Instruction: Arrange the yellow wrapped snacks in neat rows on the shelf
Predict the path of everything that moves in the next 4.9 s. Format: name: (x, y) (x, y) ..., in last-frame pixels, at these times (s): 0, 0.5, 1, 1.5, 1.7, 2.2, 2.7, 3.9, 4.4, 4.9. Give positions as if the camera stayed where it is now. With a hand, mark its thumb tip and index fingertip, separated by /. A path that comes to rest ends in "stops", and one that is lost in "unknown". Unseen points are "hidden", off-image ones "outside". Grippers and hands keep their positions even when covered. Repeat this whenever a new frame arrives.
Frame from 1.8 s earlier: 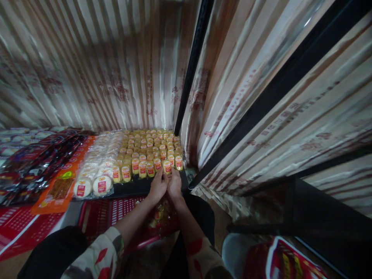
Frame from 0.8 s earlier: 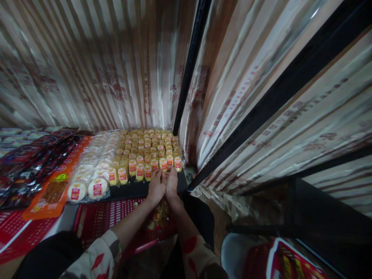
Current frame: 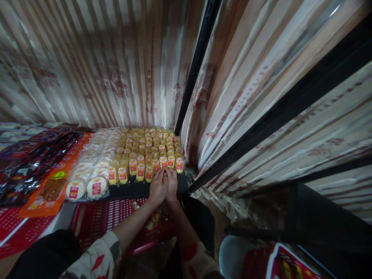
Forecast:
left hand: (165, 177)/(165, 170) (164, 180)/(167, 173) (150, 188)/(151, 179) (145, 188)/(146, 178) (145, 188)/(146, 178) (143, 186)/(147, 179) (141, 188)/(146, 185) unknown
right hand: (166, 176)/(163, 169) (167, 179)/(163, 172) (155, 185)/(150, 175) (152, 186)/(148, 177) (152, 185)/(149, 175) (152, 184)/(150, 171) (152, 187)/(148, 177) unknown

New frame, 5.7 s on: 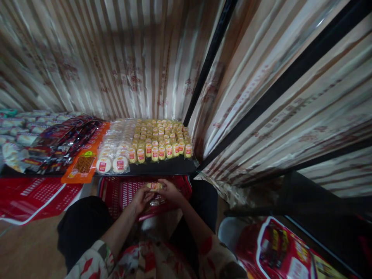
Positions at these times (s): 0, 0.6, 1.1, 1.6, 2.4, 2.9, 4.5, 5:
yellow wrapped snack with red label: (155, 187) (159, 181) (161, 171) (174, 163) (181, 155) stops
left hand: (151, 190)/(150, 186) (161, 189)/(158, 183) (160, 179)/(159, 175) (174, 170)/(173, 167) (181, 163)/(182, 158) (183, 163)/(183, 157) (143, 200)/(143, 199) (144, 196)/(145, 194)
right hand: (158, 191)/(157, 182) (164, 179)/(164, 170) (162, 173)/(164, 165) (177, 164)/(179, 159) (186, 160)/(186, 152) (187, 162)/(185, 155) unknown

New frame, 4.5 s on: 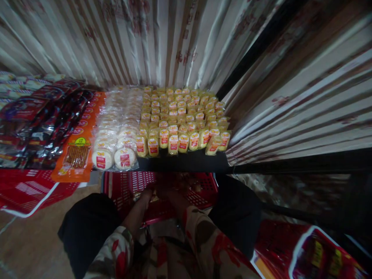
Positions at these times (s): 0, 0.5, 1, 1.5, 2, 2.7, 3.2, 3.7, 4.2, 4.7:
yellow wrapped snack with red label: hidden hidden (157, 181) (164, 185) (176, 188) (198, 176) (204, 158) (204, 150) stops

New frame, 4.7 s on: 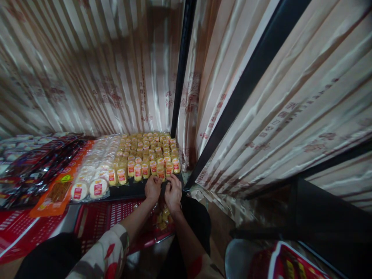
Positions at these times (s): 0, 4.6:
left hand: (159, 179)/(158, 182) (135, 218)/(136, 210)

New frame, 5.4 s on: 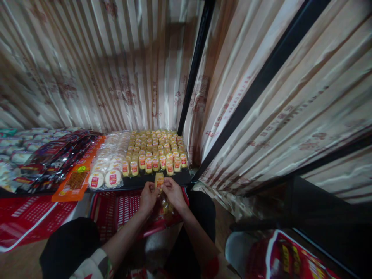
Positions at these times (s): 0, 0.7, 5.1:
yellow wrapped snack with red label: (159, 181) (162, 171) (162, 169)
left hand: (159, 187)/(156, 187) (162, 176)/(160, 177) (134, 210)/(136, 205)
right hand: (162, 185)/(162, 181) (166, 182)/(164, 173) (139, 206)/(136, 200)

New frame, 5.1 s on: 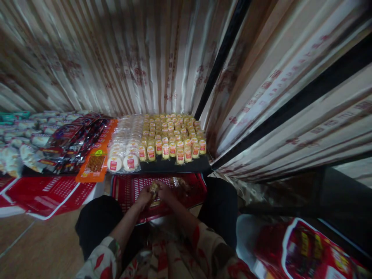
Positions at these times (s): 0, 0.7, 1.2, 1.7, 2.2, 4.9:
yellow wrapped snack with red label: (154, 188) (163, 185) (166, 187) (166, 170) (169, 159) (178, 166)
left hand: (152, 193)/(153, 188) (162, 190)/(163, 183) (167, 191)/(166, 185) (166, 175)/(165, 170) (170, 163)/(168, 159) (156, 195)/(155, 193)
right hand: (157, 189)/(153, 184) (166, 182)/(168, 180) (170, 181)/(168, 177) (171, 178)/(170, 174) (177, 172)/(174, 164) unknown

